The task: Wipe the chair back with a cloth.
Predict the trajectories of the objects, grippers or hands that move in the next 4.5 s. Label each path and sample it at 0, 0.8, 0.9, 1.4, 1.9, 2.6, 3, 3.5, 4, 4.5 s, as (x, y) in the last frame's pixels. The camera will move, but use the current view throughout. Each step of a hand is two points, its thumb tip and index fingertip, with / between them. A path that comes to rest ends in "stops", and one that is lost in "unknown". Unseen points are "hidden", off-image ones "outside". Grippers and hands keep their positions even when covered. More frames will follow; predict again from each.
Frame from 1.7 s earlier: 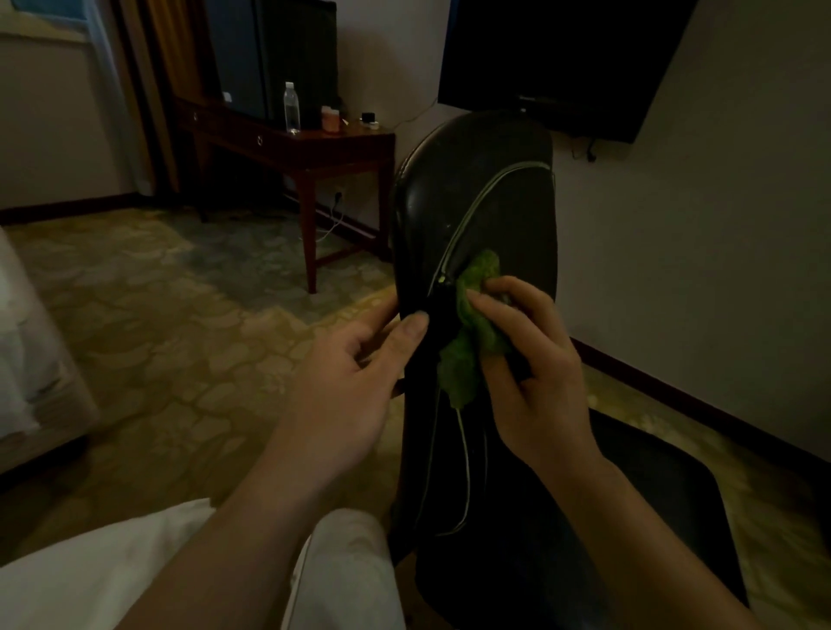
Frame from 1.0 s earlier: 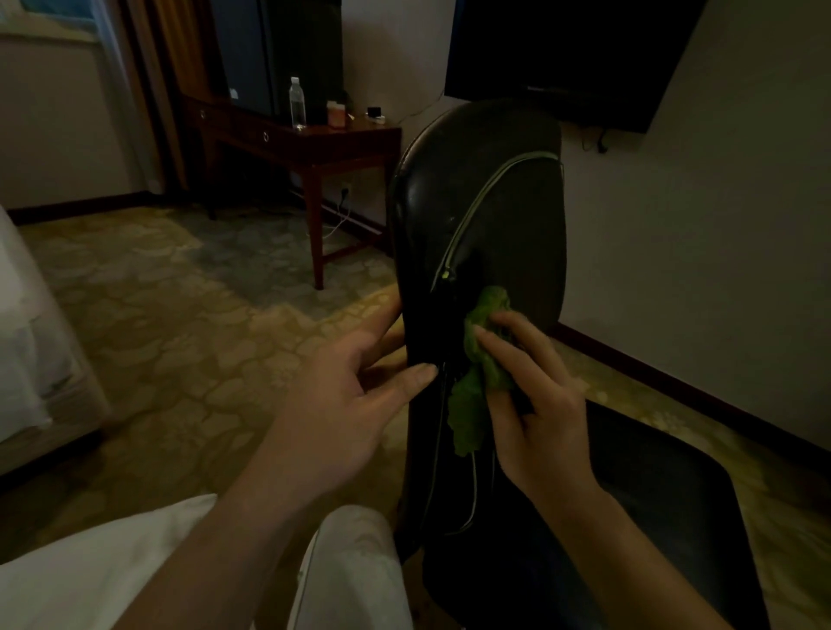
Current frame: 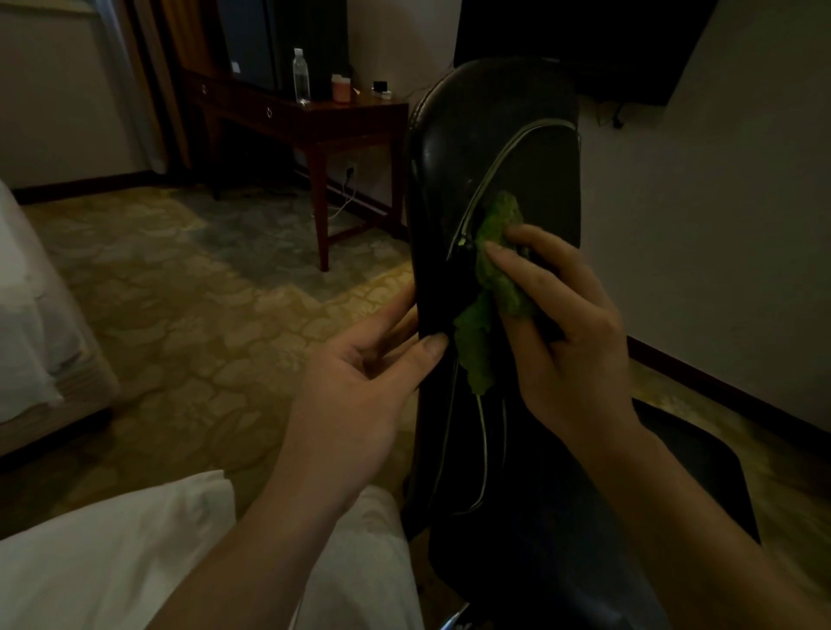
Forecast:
green cloth: (491, 288) (488, 329) (491, 355) (497, 294) (502, 315) (512, 338) (515, 372) (506, 330) (504, 334) (516, 362)
left hand: (440, 349)/(437, 279) (440, 369)/(427, 297) (442, 367)/(430, 295) (443, 367)/(432, 293) (438, 392)/(433, 303) (436, 376)/(435, 308) (430, 370)/(432, 306) (429, 377)/(430, 305) (430, 406)/(426, 309) (431, 412)/(427, 323)
right hand: (505, 293)/(495, 244) (499, 332)/(492, 284) (500, 361)/(498, 308) (501, 313)/(505, 250) (515, 333)/(505, 280) (524, 356)/(514, 301) (520, 387)/(514, 342) (515, 345)/(499, 303) (515, 354)/(505, 307) (531, 377)/(517, 337)

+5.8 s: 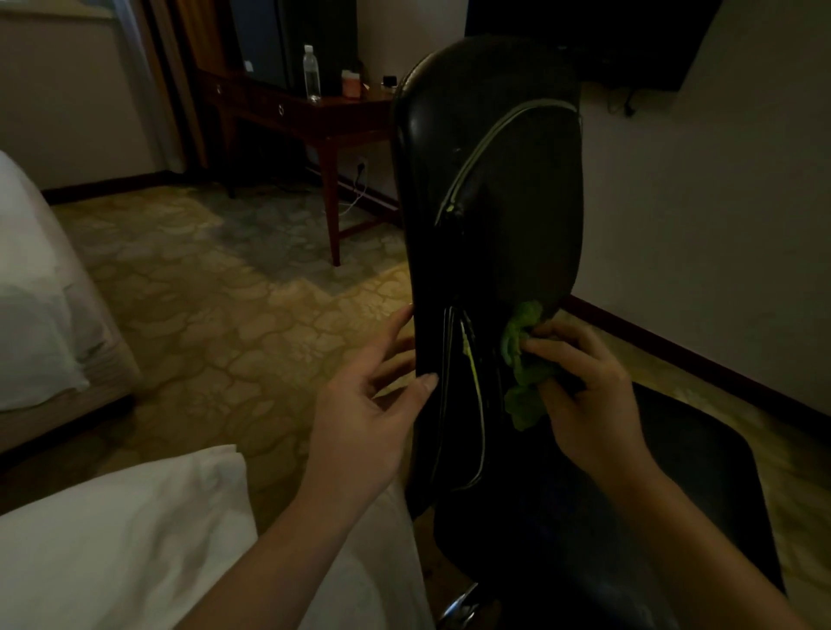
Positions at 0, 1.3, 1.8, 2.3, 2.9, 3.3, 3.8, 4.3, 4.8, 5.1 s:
green cloth: (522, 362) (516, 392) (506, 366) (510, 342) (516, 375) (507, 384) (500, 355) (506, 393) (498, 355) (509, 399)
left hand: (428, 382)/(416, 308) (428, 397)/(422, 322) (428, 393)/(427, 327) (423, 411)/(421, 326) (429, 399)/(419, 326) (430, 397)/(422, 329) (429, 389)/(416, 322) stops
right hand: (535, 374)/(519, 341) (520, 404)/(510, 365) (514, 385)/(506, 345) (520, 359)/(510, 317) (520, 388)/(519, 346) (510, 398)/(505, 359) (508, 361)/(509, 319) (506, 416)/(509, 364) (506, 375)/(505, 334) (513, 416)/(512, 379)

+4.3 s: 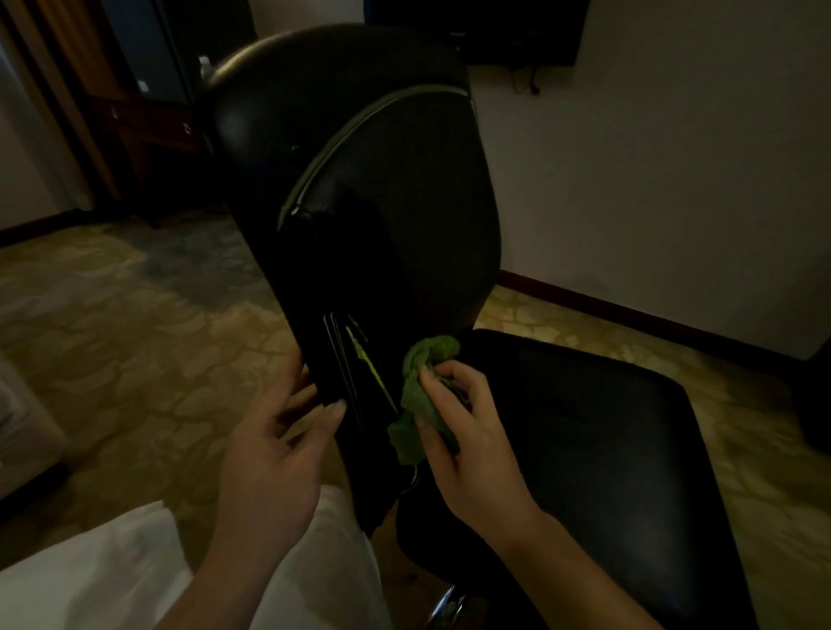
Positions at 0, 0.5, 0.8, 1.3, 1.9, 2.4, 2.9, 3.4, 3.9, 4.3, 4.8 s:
green cloth: (419, 394) (402, 356) (427, 398) (418, 388) (412, 359) (412, 340) (430, 378) (429, 387) (412, 357) (437, 418) (418, 387)
left hand: (335, 409)/(309, 342) (336, 406)/(310, 336) (337, 407)/(309, 341) (335, 406)/(306, 341) (333, 407)/(303, 338) (334, 406)/(313, 341) (333, 398)/(314, 340) (337, 426)/(311, 345) (338, 409)/(310, 339) stops
right hand: (422, 417)/(418, 363) (414, 375)/(405, 333) (434, 415)/(426, 377) (420, 412)/(411, 365) (418, 377)/(404, 348) (418, 364)/(406, 323) (432, 395)/(421, 361) (429, 407)/(416, 378) (417, 373)/(407, 340) (436, 435)/(428, 402) (420, 412)/(412, 372)

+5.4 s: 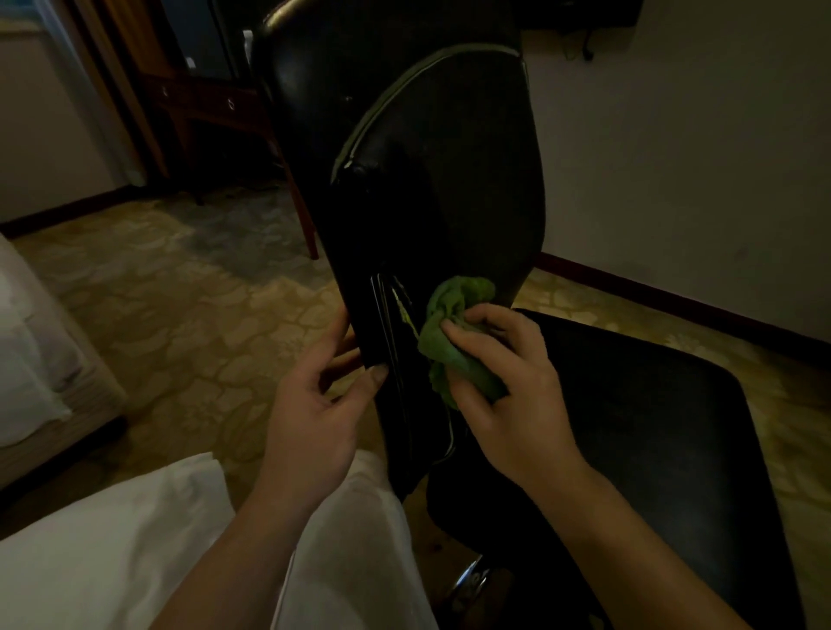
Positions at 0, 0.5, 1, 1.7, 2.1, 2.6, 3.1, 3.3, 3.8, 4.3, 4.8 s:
green cloth: (452, 338) (475, 387) (470, 383) (466, 379) (467, 352) (484, 417) (472, 377) (481, 423) (475, 377) (490, 418) (473, 387)
left hand: (383, 369)/(355, 300) (380, 369)/(354, 302) (378, 368)/(350, 300) (381, 370)/(353, 303) (367, 377)/(373, 338) (360, 374)/(379, 355) (368, 379)/(379, 354) (368, 377)/(379, 353) (362, 377)/(380, 355) (393, 419)/(372, 354) (386, 406)/(370, 354)
right hand: (449, 372)/(444, 322) (462, 412)/(468, 366) (469, 411)/(465, 360) (461, 402)/(457, 364) (463, 376)/(464, 330) (476, 440)/(474, 402) (468, 403)/(465, 361) (477, 454)/(472, 413) (472, 404)/(470, 361) (490, 440)/(487, 403) (472, 411)/(466, 374)

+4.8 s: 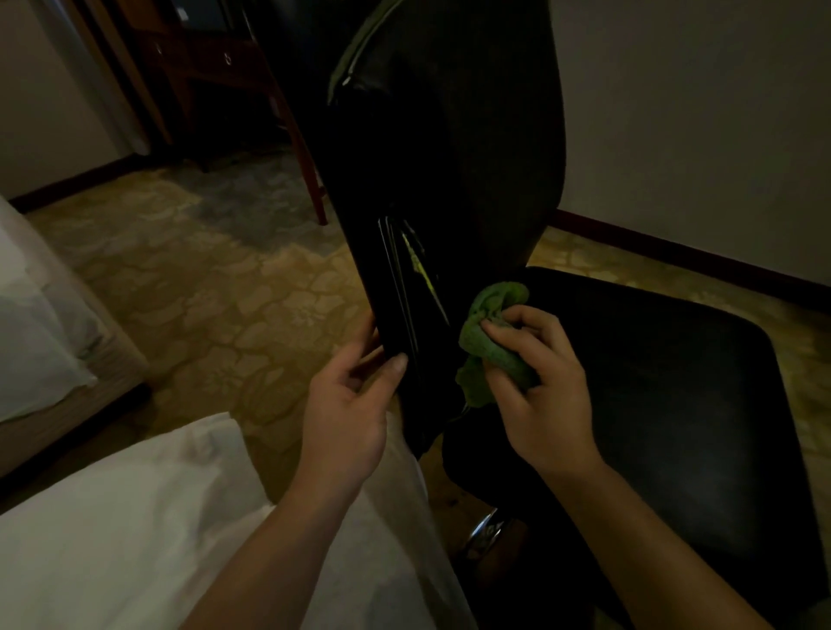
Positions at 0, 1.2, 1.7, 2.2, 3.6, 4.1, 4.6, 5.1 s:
green cloth: (488, 340) (500, 336) (501, 389) (488, 343) (485, 343) (510, 373) (494, 398) (491, 384)
left hand: (398, 361)/(379, 307) (397, 363)/(374, 310) (398, 360)/(376, 307) (397, 361)/(377, 308) (399, 361)/(376, 304) (402, 360)/(379, 304) (399, 362)/(376, 307) (403, 391)/(377, 314)
right hand: (488, 366)/(481, 327) (501, 357)/(499, 318) (503, 409)/(500, 376) (491, 370)/(489, 333) (478, 358)/(482, 325) (504, 380)/(512, 349) (483, 421)/(485, 394) (483, 407)/(489, 374)

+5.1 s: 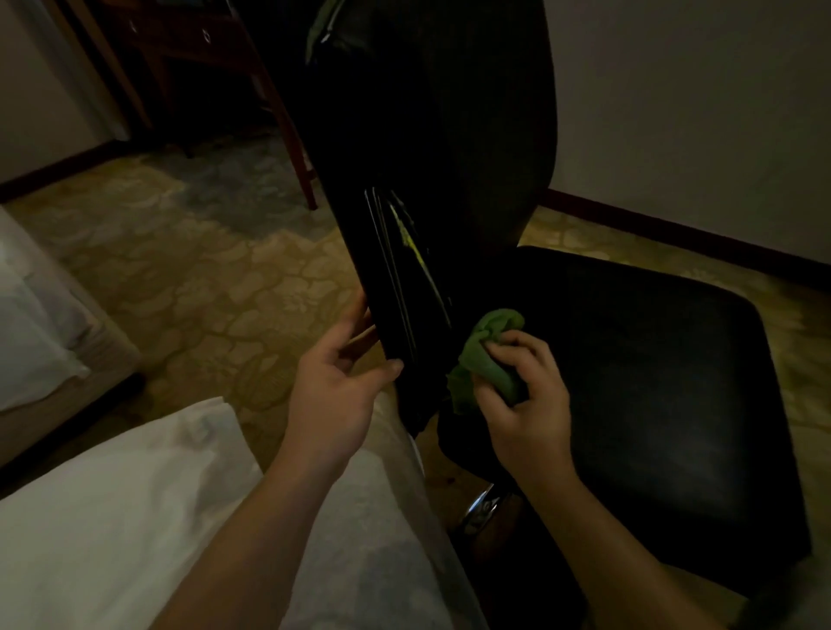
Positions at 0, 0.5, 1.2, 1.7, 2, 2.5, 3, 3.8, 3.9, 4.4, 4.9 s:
green cloth: (484, 359) (503, 374) (494, 399) (463, 410) (508, 384) (409, 198) (446, 273) (458, 290) (452, 251) (472, 326) (440, 256)
left hand: (396, 368)/(368, 290) (389, 373)/(369, 293) (386, 373)/(373, 291) (388, 371)/(372, 287) (384, 325)/(376, 280) (353, 252)/(351, 205) (352, 254)/(354, 217) (357, 259)/(358, 218) (347, 252)/(362, 223) (339, 248)/(362, 232) (341, 256)/(363, 231)
right hand: (477, 382)/(482, 349) (495, 392)/(504, 356) (483, 416)/(486, 401) (457, 414)/(452, 404) (510, 394)/(500, 365) (425, 255)/(405, 191) (441, 312)/(436, 278) (457, 328)/(450, 281) (451, 291)/(445, 236) (468, 356)/(462, 323) (436, 289)/(431, 253)

